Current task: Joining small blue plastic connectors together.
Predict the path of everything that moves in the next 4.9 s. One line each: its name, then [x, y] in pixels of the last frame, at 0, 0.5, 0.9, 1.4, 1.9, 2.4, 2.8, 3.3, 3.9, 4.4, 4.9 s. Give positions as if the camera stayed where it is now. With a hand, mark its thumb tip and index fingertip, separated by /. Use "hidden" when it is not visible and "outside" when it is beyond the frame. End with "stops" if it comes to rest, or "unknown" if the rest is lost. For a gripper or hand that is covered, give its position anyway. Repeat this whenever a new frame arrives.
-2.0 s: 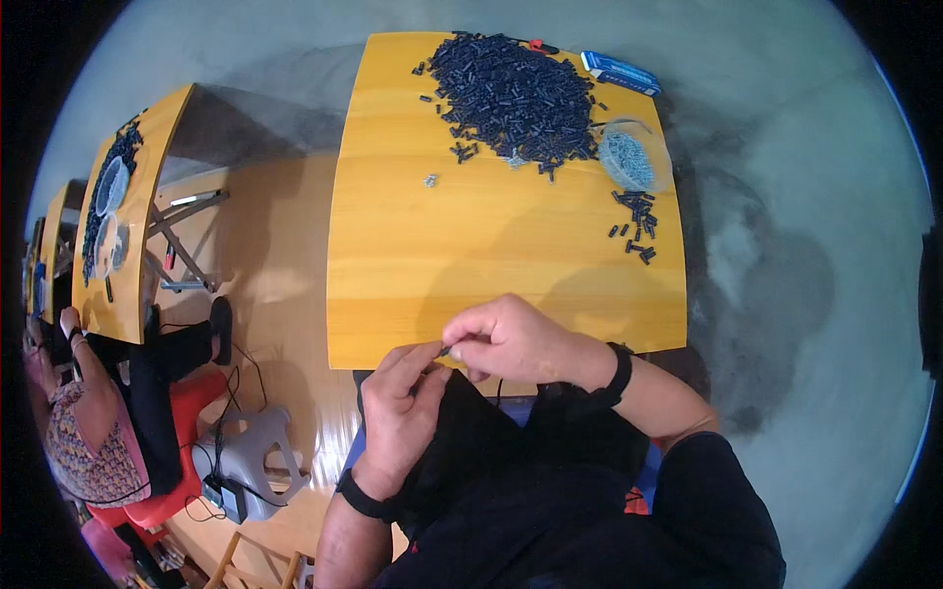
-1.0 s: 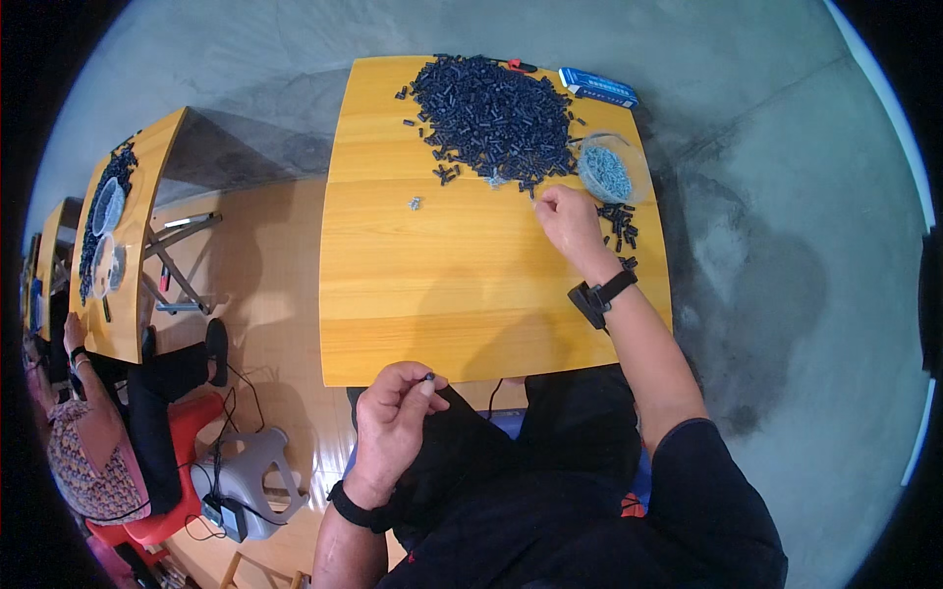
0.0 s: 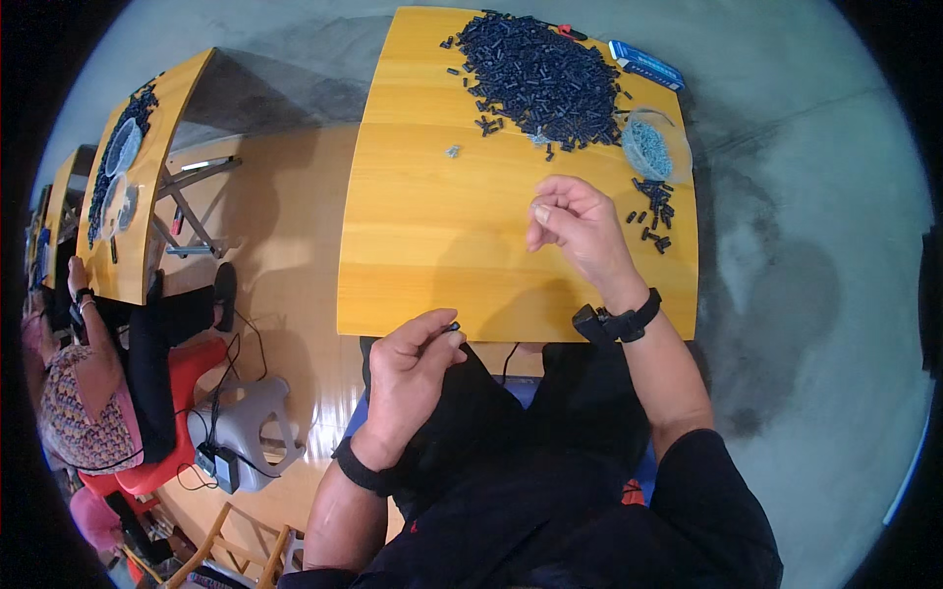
tiny silver metal insert: [533, 208] [532, 209] [529, 218] [518, 237] [499, 276] [482, 301] [472, 322] [470, 324] [467, 323] [472, 332] [465, 333]
left hand: [453, 336]/[453, 318] [455, 337]/[455, 323] [451, 336]/[452, 318] [453, 333]/[458, 314] [459, 337]/[457, 313] [463, 338]/[459, 322] [465, 337]/[461, 323] [465, 338]/[464, 326] [459, 337]/[453, 315] [465, 343]/[446, 337] [479, 348]/[460, 345]
right hand: [541, 206]/[536, 205] [545, 207]/[534, 206] [544, 213]/[537, 213] [533, 232]/[514, 232] [515, 268]/[498, 267] [494, 297]/[480, 295] [483, 318]/[471, 319] [480, 317]/[469, 318] [478, 319]/[466, 320] [481, 318]/[467, 323] [472, 321]/[459, 326]

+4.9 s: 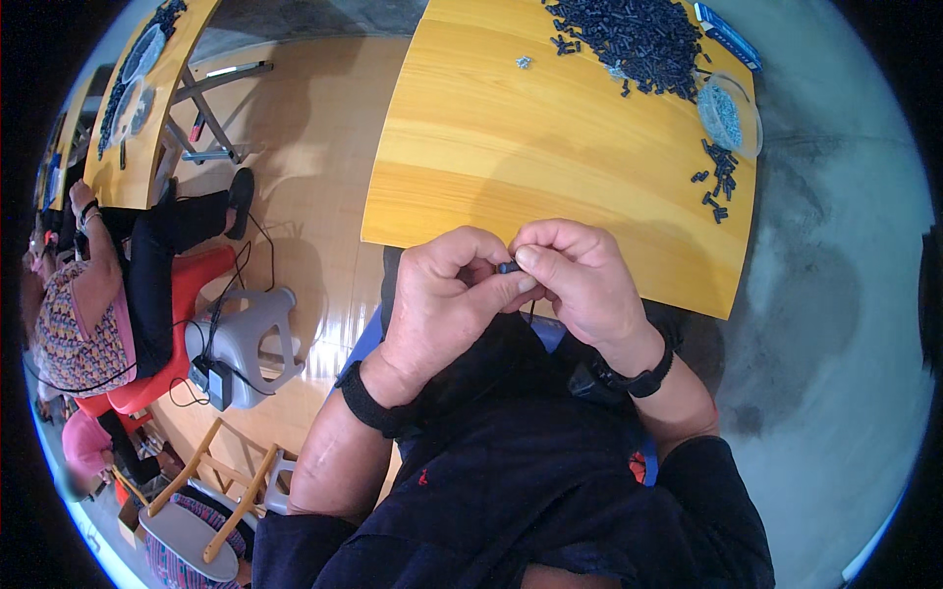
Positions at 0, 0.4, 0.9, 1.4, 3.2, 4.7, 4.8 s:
dark blue plastic connector sleeve: [507, 267] [511, 261] [504, 257] [507, 247] hidden [500, 255] [501, 253]
tiny silver metal insert: [516, 258] [514, 249] [523, 241] [534, 232] hidden hidden hidden
left hand: [528, 278]/[507, 270] [514, 271]/[509, 252] [507, 266]/[501, 255] [506, 256]/[507, 248] [522, 268]/[531, 261] [502, 268]/[506, 252] [502, 267]/[507, 251]
right hand: [526, 244]/[509, 248] [524, 243]/[513, 248] [514, 238]/[515, 238] [546, 231]/[534, 228] [535, 273]/[525, 246] [626, 103]/[628, 108] [626, 105]/[629, 109]

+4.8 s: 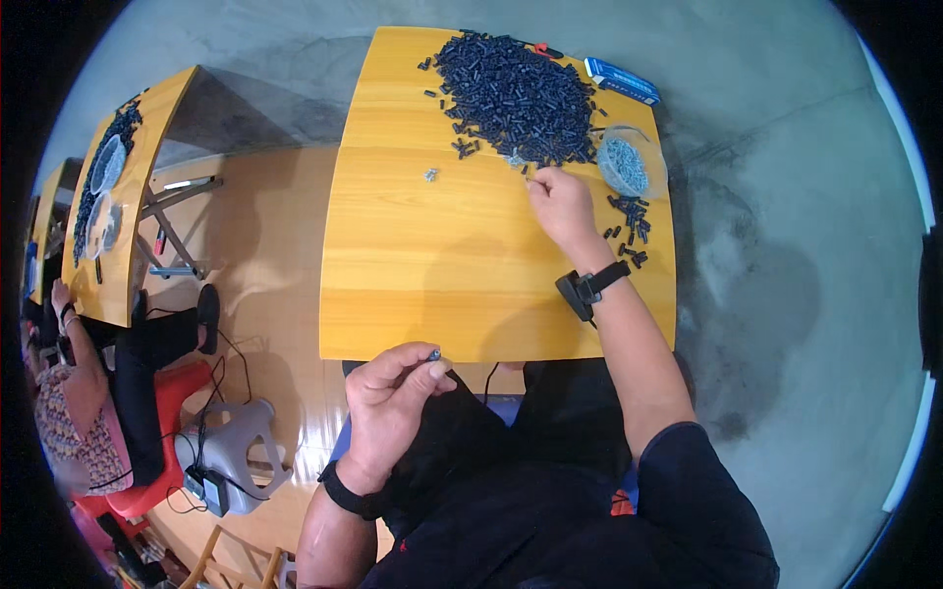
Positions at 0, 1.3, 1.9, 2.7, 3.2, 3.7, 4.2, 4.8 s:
right hand: [532, 186]/[535, 188] [472, 339]/[463, 335] stops

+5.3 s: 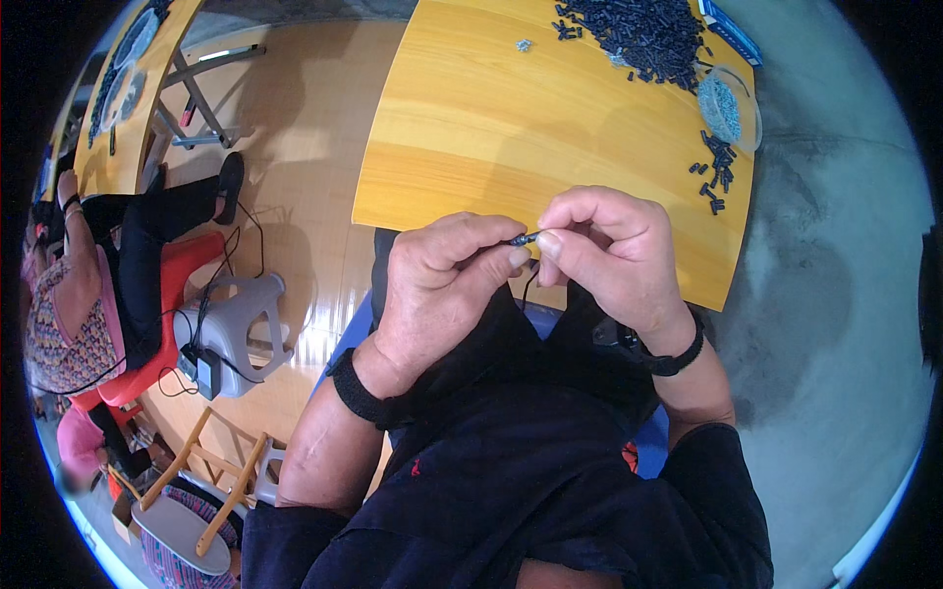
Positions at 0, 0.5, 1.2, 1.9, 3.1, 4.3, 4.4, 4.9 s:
right hand: [546, 237]/[543, 233] [546, 240]/[543, 242] [551, 233]/[542, 236] [552, 229]/[539, 235] [542, 230]/[518, 253] [542, 227]/[522, 226] stops

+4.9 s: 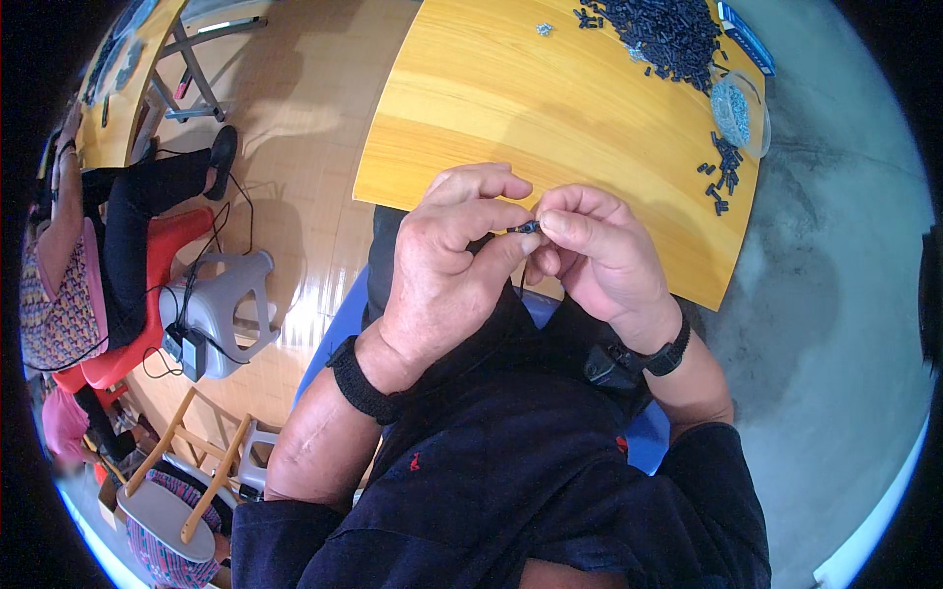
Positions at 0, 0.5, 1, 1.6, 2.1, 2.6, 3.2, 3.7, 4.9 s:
left hand: [524, 242]/[528, 223] [525, 245]/[534, 224] [533, 249]/[544, 227] [514, 240]/[522, 228] [524, 240]/[530, 224] [529, 246]/[541, 222] [516, 237]/[525, 223] [511, 232]/[514, 219] [537, 252]/[546, 233]
right hand: [554, 211]/[540, 216] [562, 211]/[535, 236] [553, 216]/[512, 249] [539, 214]/[529, 219] [553, 208]/[528, 240] [544, 200]/[518, 247] [534, 207]/[525, 208] [532, 203]/[526, 208] [543, 219]/[482, 259]

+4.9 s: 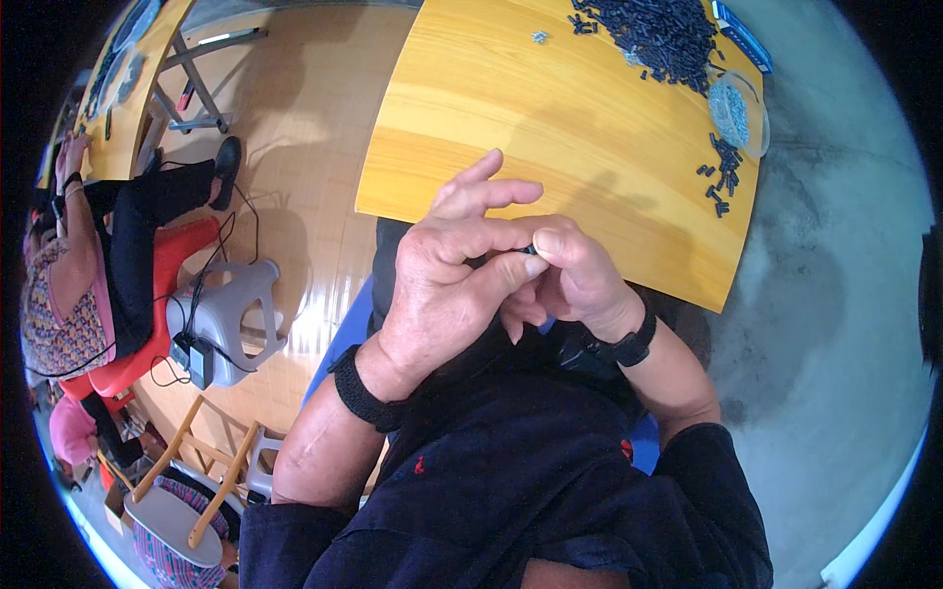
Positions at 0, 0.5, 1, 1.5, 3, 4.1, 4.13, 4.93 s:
dark blue plastic connector sleeve: [529, 249] [533, 260] [538, 272] [544, 286] [592, 295] [537, 231] [536, 229] hidden
small dark blue connector plug: hidden hidden hidden [557, 287] [603, 292] hidden hidden hidden
left hand: [535, 261]/[544, 243] [537, 279]/[551, 263] [523, 285]/[539, 267] [551, 302]/[569, 269] [597, 310]/[611, 291] [526, 258]/[526, 234] [525, 259]/[524, 233] [521, 269]/[512, 246]
right hand: [540, 229]/[481, 269] [518, 248]/[493, 293] [505, 249]/[489, 297] [567, 253]/[524, 316] [616, 258]/[581, 326] [533, 236]/[534, 257] [548, 223]/[549, 243] [660, 114]/[667, 113]

